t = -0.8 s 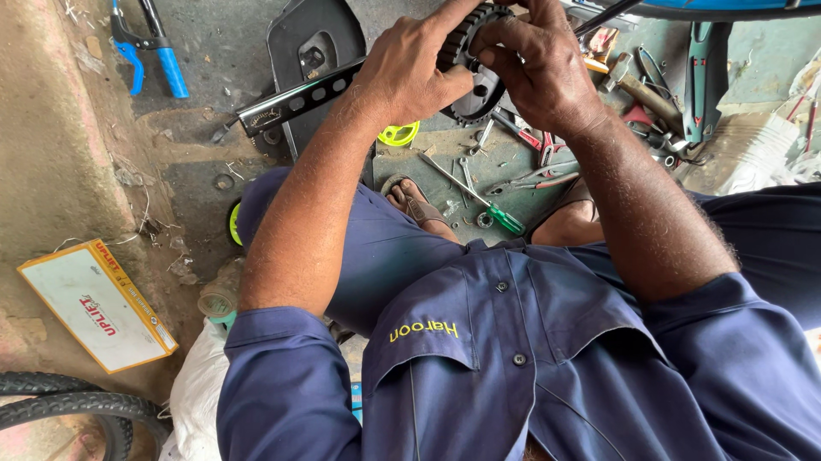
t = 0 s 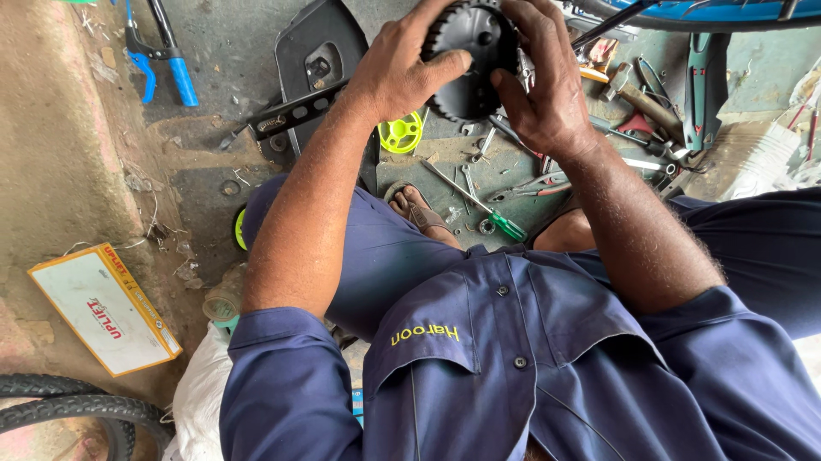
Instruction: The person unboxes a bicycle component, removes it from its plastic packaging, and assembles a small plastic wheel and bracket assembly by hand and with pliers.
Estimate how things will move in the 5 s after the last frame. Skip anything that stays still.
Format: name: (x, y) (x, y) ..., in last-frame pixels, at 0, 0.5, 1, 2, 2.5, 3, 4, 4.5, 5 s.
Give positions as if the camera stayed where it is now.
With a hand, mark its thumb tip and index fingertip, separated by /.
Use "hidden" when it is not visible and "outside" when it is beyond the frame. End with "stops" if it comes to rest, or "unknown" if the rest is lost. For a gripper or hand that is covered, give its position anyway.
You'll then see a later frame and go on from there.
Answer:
black plastic training wheel with metal bracket: (470, 64) (454, 47) (429, 20) hidden hidden (419, 23) (422, 25) hidden hidden
metal pliers with worn red handles: (536, 187) (536, 187) (506, 192) (547, 63) (563, 45) (522, 100) (601, 48) (544, 82) (584, 84)
left hand: (462, 64)/outside (443, 37)/outside (421, 18)/outside unknown
right hand: (501, 74)/(506, 9) (498, 120)/(506, 86) (516, 196)/(519, 191) (556, 93)/(558, 84) (541, 84)/(557, 55) (492, 140)/(502, 149) (523, 93)/(541, 81) (503, 136)/(494, 149) (533, 126)/(504, 131)

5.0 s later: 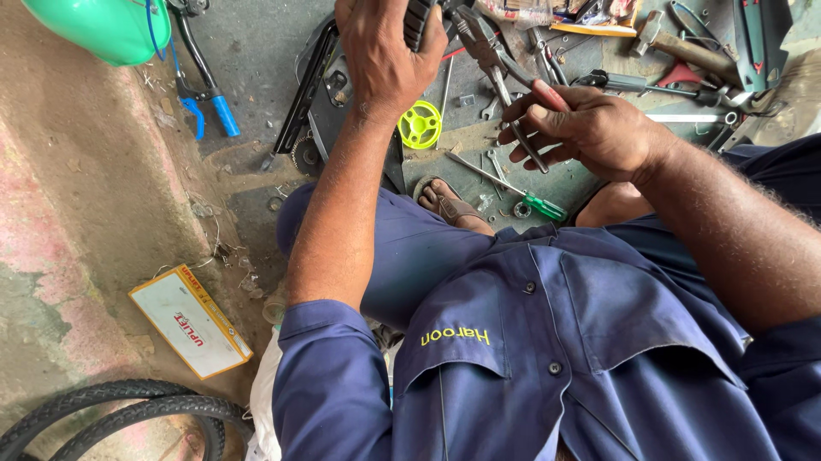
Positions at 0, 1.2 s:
metal pliers with worn red handles: (503, 72) (522, 77)
right hand: (532, 107)/(506, 116) (531, 146)/(523, 85)

